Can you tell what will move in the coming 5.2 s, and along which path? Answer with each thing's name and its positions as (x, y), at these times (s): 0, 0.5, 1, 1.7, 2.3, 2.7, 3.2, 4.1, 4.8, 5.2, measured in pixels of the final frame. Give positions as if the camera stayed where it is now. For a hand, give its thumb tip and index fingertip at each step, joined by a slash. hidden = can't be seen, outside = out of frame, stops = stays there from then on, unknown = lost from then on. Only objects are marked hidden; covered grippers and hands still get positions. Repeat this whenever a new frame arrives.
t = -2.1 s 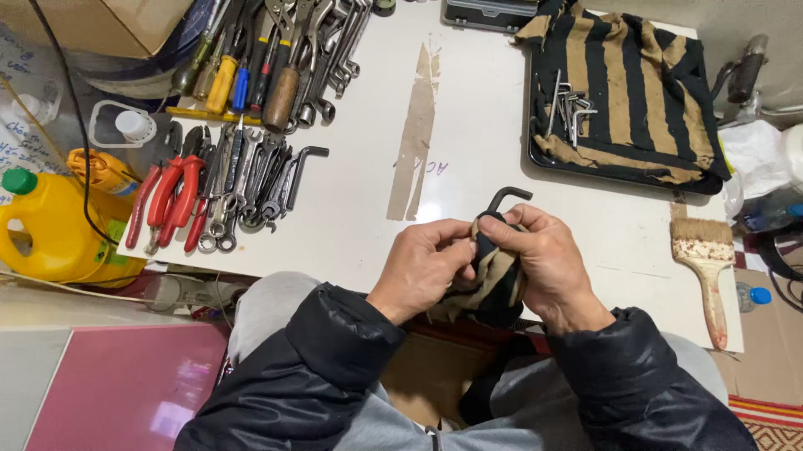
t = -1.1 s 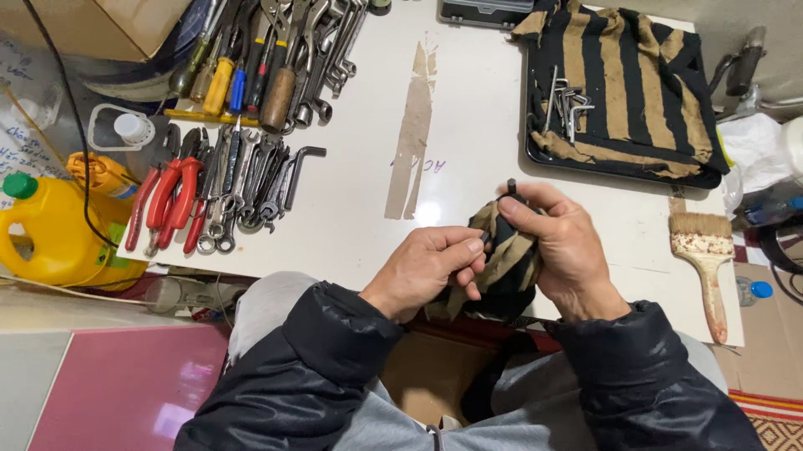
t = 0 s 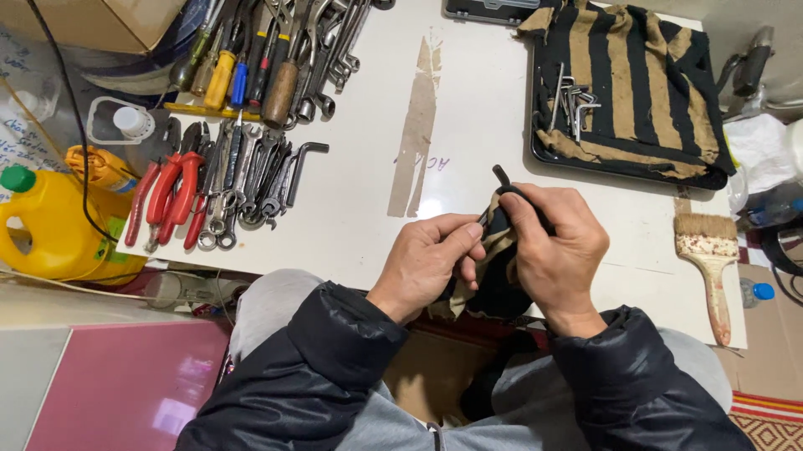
black and tan striped rag: (494, 263) (486, 265) (494, 265) (492, 267) (493, 267) (491, 272) (485, 278) (504, 273) (502, 272) (493, 280)
left hand: (478, 226)/(488, 223) (473, 222)/(483, 218) (477, 232)/(483, 222) (473, 235)/(480, 226) (470, 234)/(485, 236) (471, 235)/(488, 239) (468, 236)/(484, 240) (478, 240)/(496, 233) (477, 241)/(493, 233) (482, 242)/(489, 237)
right hand: (506, 191)/(514, 182) (486, 223)/(500, 198) (514, 195)/(512, 186) (505, 202)/(499, 200) (508, 200)/(505, 195) (499, 204)/(498, 202) (490, 220)/(487, 217) (500, 213)/(499, 206) (512, 205)/(506, 199) (492, 218)/(491, 212)

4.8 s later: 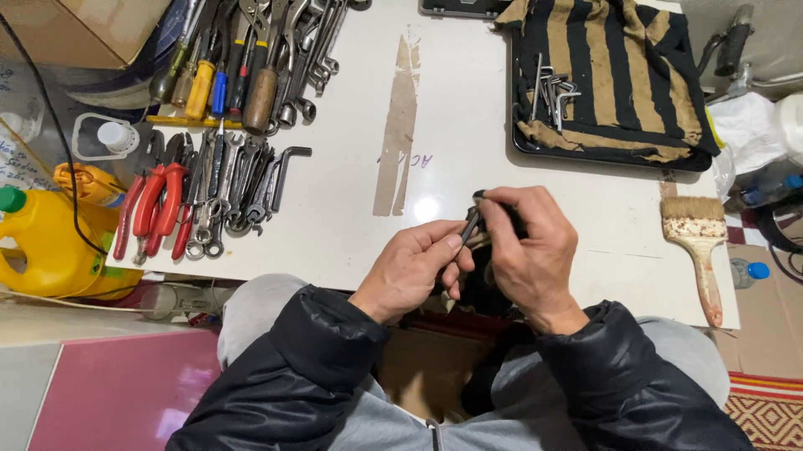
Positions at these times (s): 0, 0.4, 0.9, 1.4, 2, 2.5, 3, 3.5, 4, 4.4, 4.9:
black and tan striped rag: (483, 266) (474, 274) (486, 264) (481, 267) (504, 213) (501, 255) (492, 285) (494, 268) (503, 272) (493, 276) (496, 277)
left hand: (459, 236)/(476, 228) (464, 236)/(473, 231) (465, 240)/(475, 235) (463, 243)/(473, 239) (452, 232)/(468, 236) (464, 247)/(479, 248) (461, 242)/(470, 256) (455, 231)/(465, 244) (457, 234)/(464, 250) (459, 239)/(467, 254) (465, 241)/(471, 239)
right hand: (489, 198)/(483, 192) (471, 212)/(469, 206) (491, 196)/(489, 190) (487, 200)/(482, 191) (541, 181)/(541, 159) (501, 196)/(488, 189) (494, 227)/(485, 221) (490, 204)/(492, 183) (498, 224)/(503, 211) (483, 225)/(482, 207) (504, 208)/(510, 205)

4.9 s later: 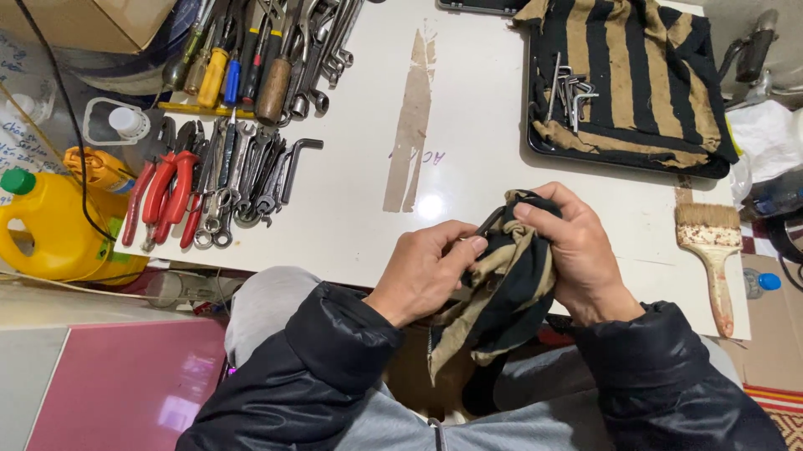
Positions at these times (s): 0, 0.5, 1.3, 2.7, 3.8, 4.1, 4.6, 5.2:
large black hex key: (482, 231) (466, 225) (471, 221) (478, 214) (469, 219) (482, 230) (484, 217) (469, 222)
black and tan striped rag: (507, 278) (509, 263) (495, 277) (488, 276) (501, 269) (504, 270) (501, 278) (536, 224)
left hand: (477, 240)/(483, 239) (467, 233)/(476, 239) (470, 232)/(481, 239) (466, 250)/(476, 257) (471, 229)/(486, 242) (485, 240)/(494, 261) (484, 242)/(485, 272) (475, 235)/(467, 258)
right hand: (517, 208)/(524, 206) (542, 188)/(546, 180) (479, 221)/(484, 222) (481, 219)/(488, 222) (510, 200)/(511, 196) (498, 205)/(510, 198) (479, 219)/(496, 215) (599, 168)/(601, 164)

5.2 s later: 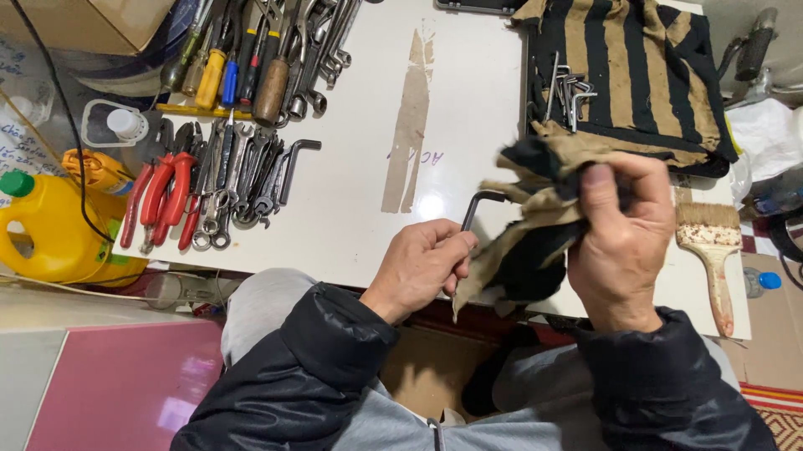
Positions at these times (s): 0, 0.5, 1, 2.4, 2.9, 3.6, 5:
large black hex key: (467, 223) (487, 226) (502, 220) (505, 186) (502, 200) (494, 236) (489, 211)
black and tan striped rag: (533, 225) (503, 259) (510, 269) (532, 238) (518, 260) (506, 268) (495, 273)
left hand: (473, 236)/(466, 260) (479, 242)/(483, 259) (499, 234)/(493, 259) (506, 205)/(507, 220) (510, 219)/(509, 238) (508, 233)/(503, 249) (496, 209)/(486, 209)
right hand: (596, 169)/(598, 165) (495, 225)/(488, 202) (514, 217)/(509, 194) (588, 154)/(586, 156) (528, 203)/(509, 174) (529, 215)/(519, 190) (503, 233)/(509, 174)

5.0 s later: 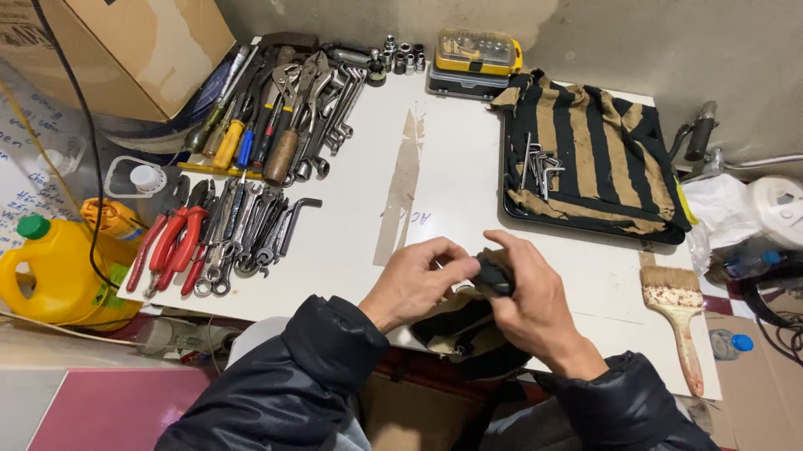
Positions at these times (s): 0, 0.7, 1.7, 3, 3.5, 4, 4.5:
large black hex key: (470, 266) (455, 271) (460, 278) (470, 252) (460, 239) (471, 272) (473, 258)
black and tan striped rag: (477, 323) (471, 318) (484, 298) (475, 299) (469, 296) (474, 301) (468, 308)
left hand: (475, 264)/(468, 264) (456, 269)/(456, 260) (457, 269)/(457, 266) (465, 265)/(466, 269) (451, 256)/(454, 256) (466, 272)/(468, 267) (462, 263)/(459, 266)
right hand: (484, 286)/(488, 234) (478, 283)/(476, 249) (501, 256)/(509, 221) (486, 243)/(491, 237) (487, 253)/(489, 237) (481, 255)/(488, 239) (468, 261)/(476, 246)

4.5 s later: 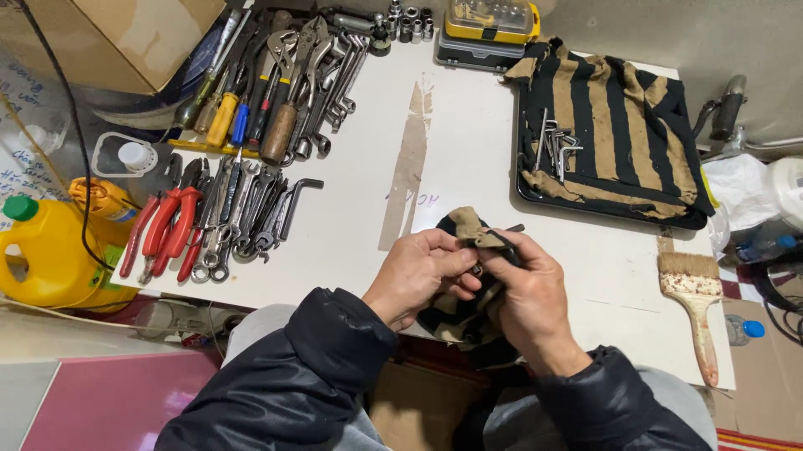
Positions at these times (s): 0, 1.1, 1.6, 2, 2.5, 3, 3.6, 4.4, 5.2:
black and tan striped rag: (479, 298) (477, 296) (481, 288) (485, 282) (485, 285) (487, 283) (484, 286) (498, 282) (485, 288)
right hand: (480, 248)/(489, 233) (483, 246)/(492, 234) (480, 248)/(494, 227) (508, 232)/(521, 214) (509, 236)/(522, 220) (501, 237)/(511, 222) (493, 242)/(503, 228) (518, 228)/(528, 213) (492, 240)/(504, 223)

